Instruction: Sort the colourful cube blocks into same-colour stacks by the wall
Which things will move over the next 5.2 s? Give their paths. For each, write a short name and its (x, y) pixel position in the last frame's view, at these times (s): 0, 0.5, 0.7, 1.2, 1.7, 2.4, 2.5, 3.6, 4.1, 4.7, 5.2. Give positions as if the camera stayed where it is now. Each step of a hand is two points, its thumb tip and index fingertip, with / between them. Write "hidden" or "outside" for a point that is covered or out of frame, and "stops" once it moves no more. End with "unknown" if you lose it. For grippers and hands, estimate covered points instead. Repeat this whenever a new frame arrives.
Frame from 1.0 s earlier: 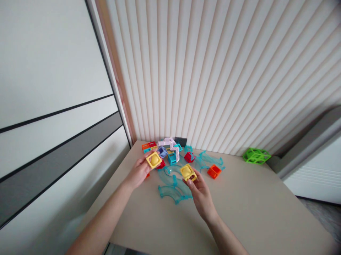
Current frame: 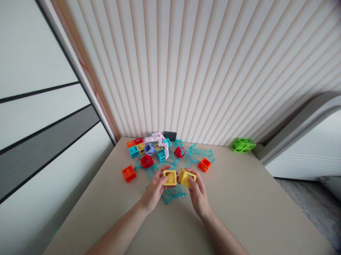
yellow cube block: (187, 178) (186, 183) (183, 183) (179, 181) (179, 181) (184, 188) (185, 189) (185, 187) (182, 190) (185, 186) (198, 177)
yellow cube block: (170, 178) (173, 182) (170, 182) (166, 179) (166, 179) (170, 183) (171, 183) (172, 181) (169, 184) (172, 181) (184, 171)
yellow cube block: (141, 147) (141, 147) (141, 147) (141, 147) (141, 147) (141, 147) (141, 147) hidden (140, 150) (136, 142) (166, 167)
left hand: (167, 175)/(170, 167) (170, 181)/(172, 170) (177, 188)/(173, 172) (172, 182)/(168, 169) (175, 183)/(170, 169) (158, 173)/(164, 163) (148, 160)/(152, 155) (138, 148)/(140, 146) (143, 150)/(142, 145) (129, 143)/(136, 139) (160, 169)/(164, 166)
right hand: (190, 177)/(187, 172) (185, 178)/(183, 173) (182, 184)/(182, 175) (174, 192)/(182, 172) (175, 191)/(182, 170) (175, 194)/(184, 178) (176, 194)/(185, 180) (178, 191)/(184, 178) (175, 194)/(181, 180) (177, 190)/(182, 176) (193, 178)/(199, 166)

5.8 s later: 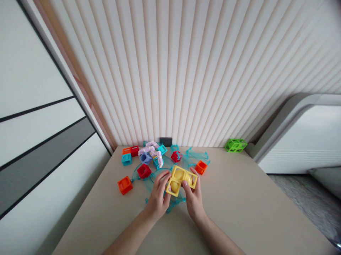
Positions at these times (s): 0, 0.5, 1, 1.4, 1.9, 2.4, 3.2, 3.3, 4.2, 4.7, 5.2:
yellow cube block: (191, 180) (192, 177) (186, 180) (187, 183) (183, 183) (126, 161) (142, 163) (144, 163) (150, 165) (160, 163) (161, 155)
yellow cube block: (178, 174) (180, 172) (174, 175) (175, 178) (170, 179) (115, 170) (131, 169) (133, 170) (139, 170) (148, 166) (150, 160)
yellow cube block: (173, 186) (176, 185) (170, 189) (171, 194) (167, 193) (125, 177) (137, 181) (139, 181) (144, 182) (154, 180) (156, 169)
yellow cube block: (155, 156) (155, 156) (155, 156) (155, 156) (155, 156) (155, 156) (155, 156) (157, 157) hidden hidden (165, 167)
turquoise cube block: (157, 162) (157, 162) (157, 162) (157, 162) (157, 162) hidden hidden hidden hidden hidden (173, 169)
left hand: (168, 187)/(170, 174) (173, 194)/(171, 172) (169, 180)/(171, 170) (172, 187)/(173, 175) (168, 184)/(169, 175) (113, 171)/(120, 167) (129, 172)/(134, 169) (131, 173)/(137, 170) (135, 173)/(144, 169) (144, 169)/(153, 164) (147, 160)/(156, 157)
right hand: (186, 180)/(192, 169) (186, 179)/(195, 166) (180, 184)/(190, 167) (179, 189)/(192, 167) (191, 189)/(188, 168) (154, 165)/(161, 152) (157, 163)/(158, 156) (157, 162)/(158, 157) unknown

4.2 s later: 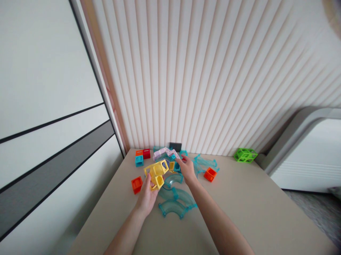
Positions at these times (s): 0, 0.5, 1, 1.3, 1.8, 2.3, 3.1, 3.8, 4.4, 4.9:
yellow cube block: (163, 166) (172, 165) (172, 158) (169, 165) (181, 192) (172, 179) (176, 197) (188, 207) (201, 199) (195, 162)
yellow cube block: (152, 171) (161, 168) (162, 162) (161, 166) (173, 179) (161, 171) (168, 182) (181, 190) (194, 183) (185, 163)
yellow cube block: (158, 182) (166, 180) (167, 171) (165, 178) (167, 192) (160, 186) hidden hidden (193, 201) (188, 176)
yellow cube block: hidden hidden (176, 170) (178, 172) hidden hidden (178, 175) (215, 191) (222, 186) (224, 185)
turquoise cube block: hidden hidden (184, 173) (186, 178) (186, 182) (185, 176) (180, 173) (177, 171) stops
left hand: (149, 172)/(156, 170) (158, 169)/(165, 166) (160, 162)/(167, 160) (158, 166)/(167, 162) (169, 178)/(174, 175) (158, 174)/(160, 167) (164, 181)/(169, 172) (181, 192)/(179, 181) (191, 185)/(192, 174) (185, 163)/(185, 158)

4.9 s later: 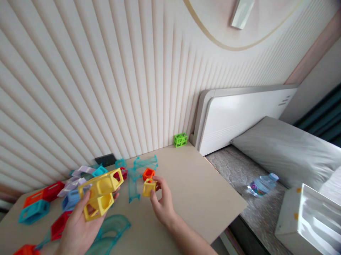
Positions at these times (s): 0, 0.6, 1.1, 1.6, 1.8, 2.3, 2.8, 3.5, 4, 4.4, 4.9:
yellow cube block: (115, 178) (109, 171) (80, 168) (61, 172) (63, 170) (55, 168) (56, 169) (59, 170) (79, 171) (83, 173) (79, 177)
yellow cube block: (96, 188) (89, 181) (55, 180) (34, 186) (35, 183) (27, 183) (28, 186) (31, 186) (54, 184) (60, 184) (53, 188)
yellow cube block: (100, 205) (94, 199) (62, 199) (40, 205) (41, 202) (37, 200) (40, 202) (45, 201) (59, 204) (62, 205) (54, 210)
yellow cube block: (149, 188) (153, 188) (115, 176) (82, 185) (80, 185) (78, 181) (75, 184) (90, 182) (86, 188) (84, 192) (78, 198)
left hand: (92, 190)/(98, 180) (87, 181)/(92, 174) (61, 183)/(70, 171) (31, 189)/(52, 174) (31, 188)/(52, 173) (25, 187)/(45, 173) (26, 189)/(49, 172) (33, 189)/(51, 174) (45, 191)/(64, 172) (60, 190)/(70, 172) (62, 195)/(70, 173)
right hand: (153, 192)/(152, 181) (156, 189)/(154, 179) (120, 168)/(125, 157) (79, 180)/(95, 161) (77, 183)/(89, 164) (78, 186)/(84, 176) (79, 186)/(87, 167) (91, 176)/(97, 164) (87, 177)/(91, 166) (87, 178)/(94, 162) (81, 185)/(91, 165)

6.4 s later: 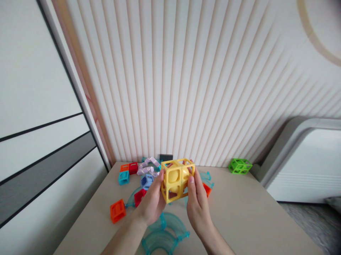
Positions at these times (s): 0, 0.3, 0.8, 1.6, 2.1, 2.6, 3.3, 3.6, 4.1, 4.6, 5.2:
yellow cube block: (186, 169) (187, 171) (184, 165) (254, 181) (256, 180) stops
yellow cube block: (173, 174) (171, 175) (173, 172) (242, 180) (244, 179) stops
yellow cube block: (173, 193) (171, 195) (171, 188) (240, 187) (243, 186) stops
yellow cube block: (185, 187) (186, 189) (183, 181) (252, 188) (254, 187) stops
clear teal curved track: (175, 223) (175, 223) (175, 223) (175, 223) (175, 223) (175, 223) (175, 223) (175, 223) (175, 223) (164, 220) (165, 216)
left hand: (165, 170)/(177, 165) (165, 170)/(177, 166) (164, 171)/(171, 166) (186, 205)/(189, 195) unknown
right hand: (191, 178)/(190, 162) (190, 182)/(193, 165) (172, 188)/(192, 164) (236, 181)/(259, 179) unknown

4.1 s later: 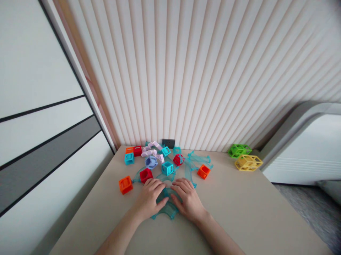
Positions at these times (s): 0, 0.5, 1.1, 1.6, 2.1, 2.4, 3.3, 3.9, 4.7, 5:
clear teal curved track: (166, 210) (166, 210) (166, 210) (166, 210) (166, 210) (166, 210) (160, 202) (168, 202) (170, 197) (171, 197)
clear teal curved track: (169, 193) (167, 193) (168, 190) (168, 186) (168, 183) (169, 180) (160, 184) stops
left hand: (167, 196)/(168, 187) (164, 197)/(169, 184) (164, 193)/(167, 183) (164, 191)/(166, 181) (166, 187)/(167, 178) (168, 186)/(170, 176) (157, 216)/(152, 194) (155, 208)/(157, 194) (160, 204)/(160, 192) (160, 204)/(159, 190)
right hand: (173, 194)/(169, 188) (172, 198)/(168, 190) (175, 194)/(170, 189) (178, 190)/(173, 185) (181, 187)/(176, 181) (185, 184)/(181, 178) (168, 206)/(162, 202) (176, 217)/(175, 197) (181, 209)/(179, 197) (181, 209)/(181, 193)

